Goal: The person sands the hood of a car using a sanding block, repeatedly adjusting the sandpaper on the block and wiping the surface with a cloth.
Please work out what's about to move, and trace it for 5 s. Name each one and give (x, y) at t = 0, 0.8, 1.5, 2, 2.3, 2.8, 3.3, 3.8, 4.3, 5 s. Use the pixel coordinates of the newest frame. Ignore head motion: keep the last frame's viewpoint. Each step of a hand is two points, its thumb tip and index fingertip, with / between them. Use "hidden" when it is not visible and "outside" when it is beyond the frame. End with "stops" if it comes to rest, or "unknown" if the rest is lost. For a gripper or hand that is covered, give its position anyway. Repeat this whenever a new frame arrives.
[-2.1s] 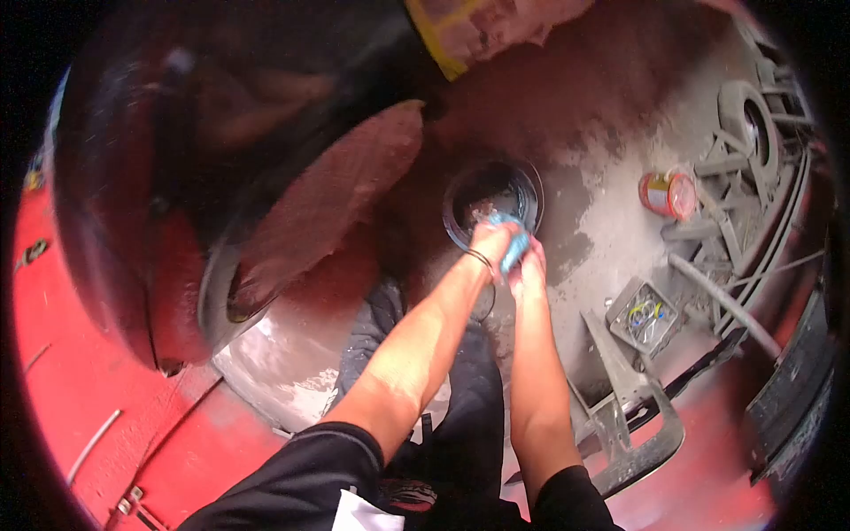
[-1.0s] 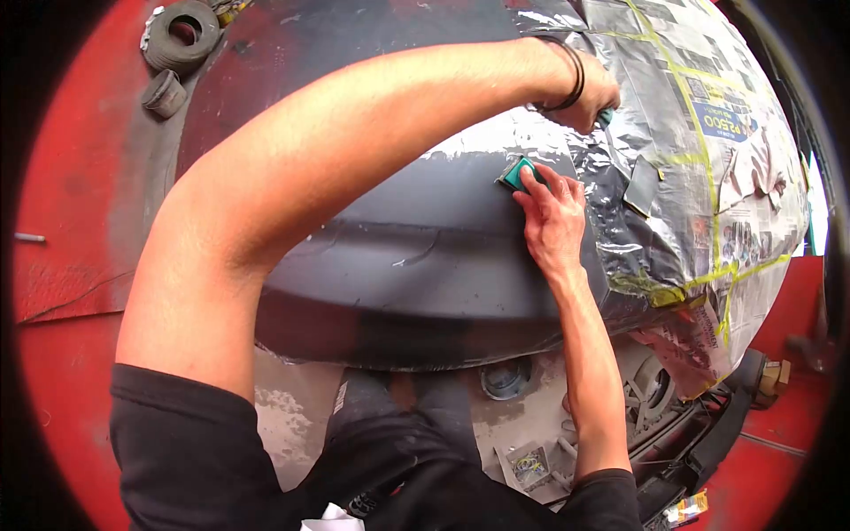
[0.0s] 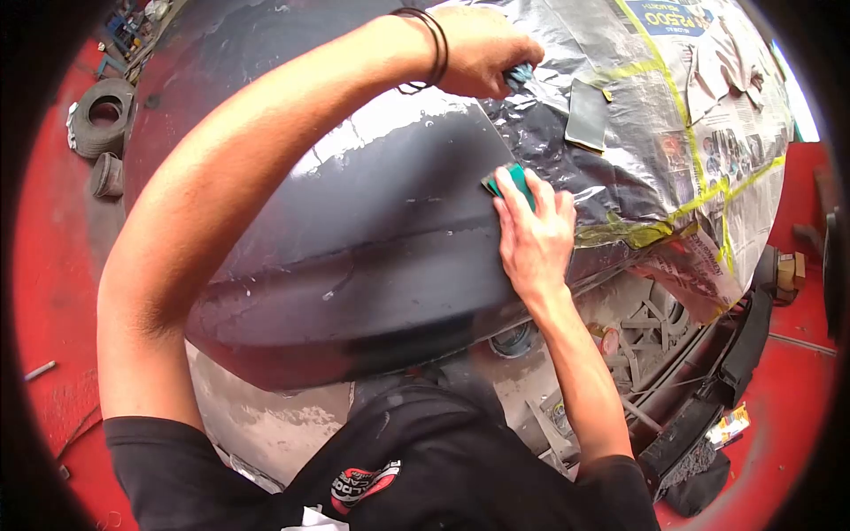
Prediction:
light blue cloth: (518, 76) (236, 111) (151, 201) (150, 199) (152, 198) (152, 197) (153, 196) (152, 196) (152, 194) (156, 214)
green sanding block: (510, 185) (366, 86) outside (266, 3) (228, 43) (194, 77) (184, 72) (164, 105) (166, 125) (214, 225)
left hand: (495, 86)/(512, 67) (242, 111)/(240, 81) (153, 193)/(139, 186) stops
right hand: (500, 204)/(499, 172) (378, 104)/(359, 87) outside (269, 4)/outside (236, 46)/(225, 42) (201, 77)/(192, 76) (186, 72)/(181, 71) (172, 106)/(162, 105) (170, 127)/(163, 122) (231, 221)/(206, 236)

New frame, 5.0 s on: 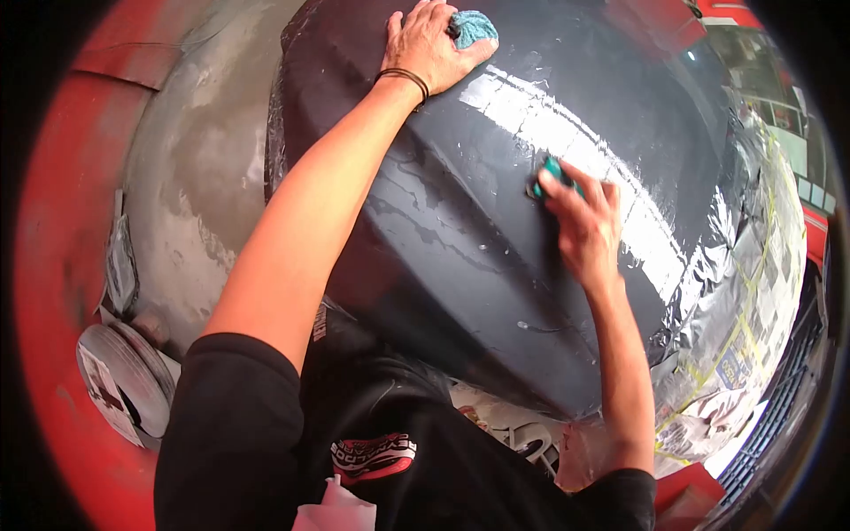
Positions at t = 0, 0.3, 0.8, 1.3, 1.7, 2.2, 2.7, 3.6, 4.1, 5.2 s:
light blue cloth: (473, 29) (462, 45) (467, 58) (465, 64) (452, 41) (442, 38) (432, 34) (442, 43) outside (476, 7)
green sanding block: (549, 177) (535, 165) (543, 252) (543, 284) (575, 266) (618, 289) (639, 320) (703, 195) (713, 172) (668, 131)
left hand: (482, 44)/(448, 7) (475, 61)/(430, 13) (470, 59)/(431, 16) (468, 55)/(432, 13) (469, 52)/(430, 18) (466, 48)/(427, 18) (458, 44)/(417, 18) (467, 57)/(436, 10) (479, 6)/outside (493, 21)/outside
right hand: (556, 196)/(538, 173) (552, 186)/(532, 168) (561, 270)/(539, 261) (565, 306)/(539, 288) (577, 290)/(576, 275) (608, 310)/(618, 294) (626, 332)/(640, 323) (698, 204)/(704, 196) (710, 181)/(716, 179) (662, 139)/(671, 127)

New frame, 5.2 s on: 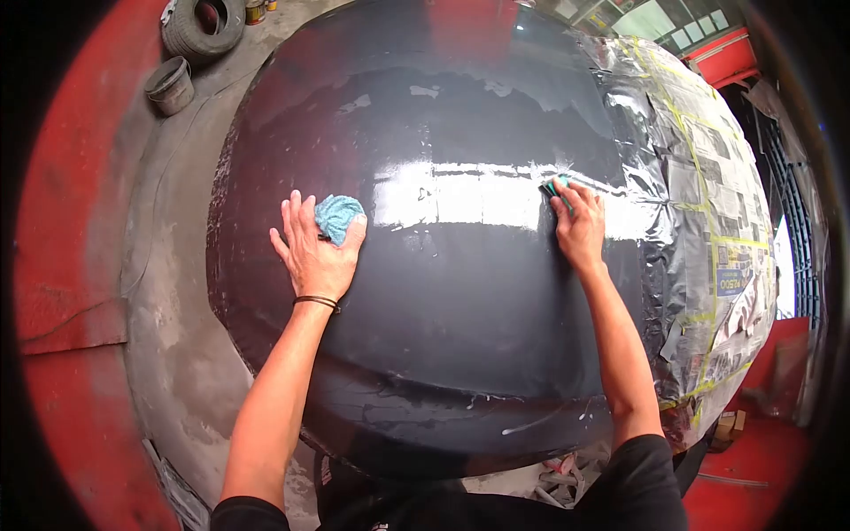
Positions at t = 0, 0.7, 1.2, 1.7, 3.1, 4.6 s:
light blue cloth: (339, 218) (338, 218) (338, 214) (543, 264) (609, 281) (643, 416)
green sanding block: (556, 187) (534, 122) (486, 225) (581, 386) (568, 367) (629, 388)
left hand: (360, 223)/(308, 196) (358, 222)/(308, 195) (369, 223)/(310, 186) (557, 279)/(535, 257) (545, 380)/(573, 373) (617, 390)/(630, 390)
right hand: (556, 200)/(557, 181) (535, 134)/(534, 121) (491, 244)/(485, 227) (607, 386)/(594, 363) (603, 281)/(608, 274) (647, 414)/(651, 413)

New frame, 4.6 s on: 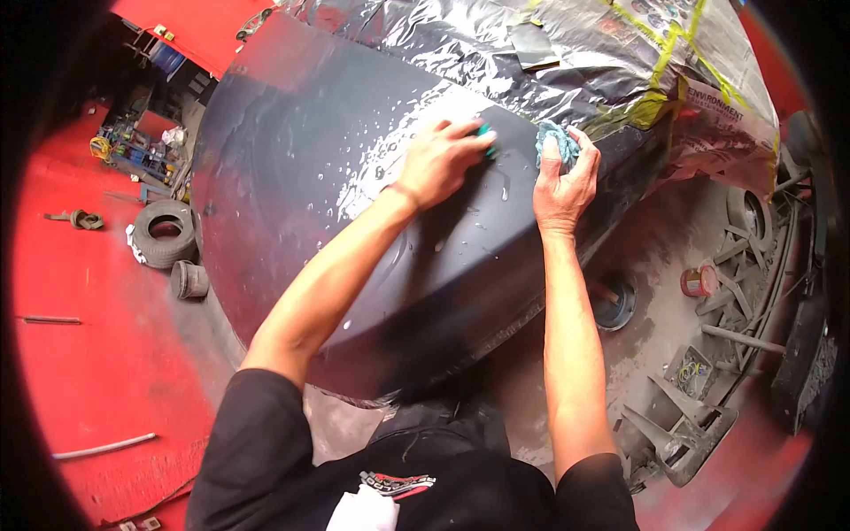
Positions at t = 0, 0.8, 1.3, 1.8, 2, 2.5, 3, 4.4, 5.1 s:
light blue cloth: (556, 145) (544, 145) (545, 144) (543, 146) (546, 144) (548, 143) (558, 127) (519, 160) (519, 160)
green sanding block: (486, 139) (482, 110) (425, 83) (374, 156) (324, 190) (265, 222) hidden (391, 486) (443, 405)
gray sandpaper sheet: hidden hidden hidden hidden hidden hidden hidden (389, 489) (417, 398)
left hand: (473, 157)/(491, 141) (472, 124)/(482, 109) (422, 92)/(421, 85) (379, 177)/(376, 154) (328, 210)/(326, 194) (264, 230)/(262, 217) (230, 277)/(225, 266) (387, 498)/(407, 472) (403, 419)/(401, 382)
right hand: (549, 138)/(572, 130) (532, 142)/(555, 129) (534, 141)/(557, 129) (529, 138)/(553, 126) (531, 139)/(556, 126) (530, 139)/(557, 126) (535, 130)/(564, 109) (406, 487)/(398, 483) (454, 415)/(438, 395)

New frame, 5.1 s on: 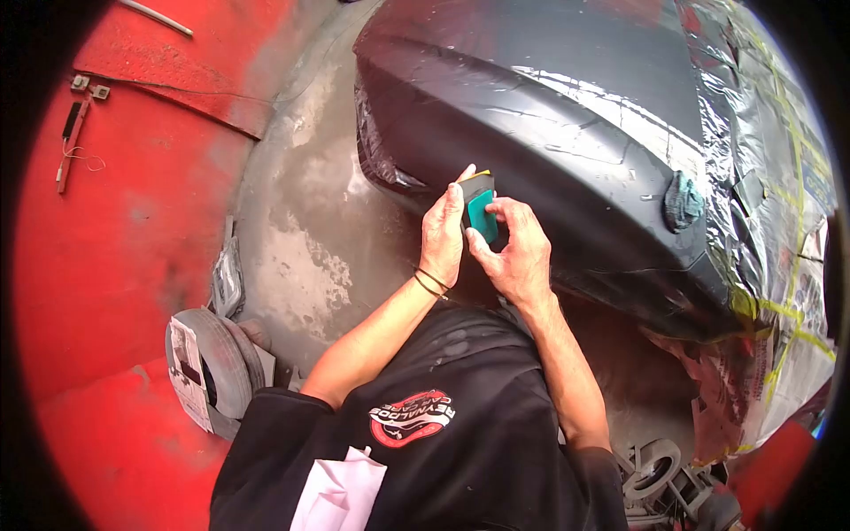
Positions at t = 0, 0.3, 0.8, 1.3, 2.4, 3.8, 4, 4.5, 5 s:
light blue cloth: (683, 202) (683, 202) (683, 202) (683, 202) (725, 111) (553, 119) (554, 135) stops
green sanding block: (482, 216) (563, 197) (582, 170) (623, 138) hidden (635, 57) (634, 21) (613, 3) outside
gray sandpaper sheet: (474, 190) (523, 199) (577, 142) (616, 116) hidden hidden hidden hidden hidden
left hand: (453, 185)/(475, 170) (504, 173)/(516, 161) (557, 146)/(571, 135) (609, 125)/(620, 115) (716, 117)/(720, 101) (564, 130)/(542, 89) (533, 87)/(505, 58) (422, 31)/(399, 31) (421, 31)/(399, 31)
right hand: (475, 233)/(491, 207) (556, 216)/(573, 187) (573, 183)/(594, 160) (609, 156)/(628, 136) (676, 135)/(676, 127) (644, 72)/(636, 54) (642, 28)/(636, 19) (621, 12)/(617, 3) outside

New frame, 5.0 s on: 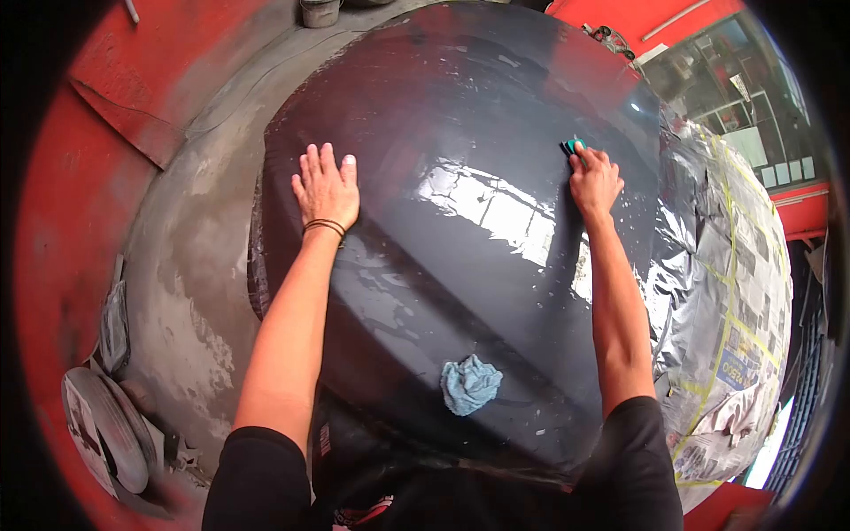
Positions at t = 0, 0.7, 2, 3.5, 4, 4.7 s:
green sanding block: (572, 147) (502, 164) (502, 88) (454, 142) (441, 160) (484, 287)
left hand: (348, 160)/(322, 145) (351, 162)/(324, 146) (352, 165)/(324, 145) (353, 162)/(325, 145) (363, 217)/(343, 194) (366, 212)/(343, 190)
right hand: (574, 162)/(574, 149) (510, 184)/(501, 164) (508, 98)/(506, 86) (463, 159)/(453, 143) (451, 173)/(442, 157) (499, 296)/(481, 288)

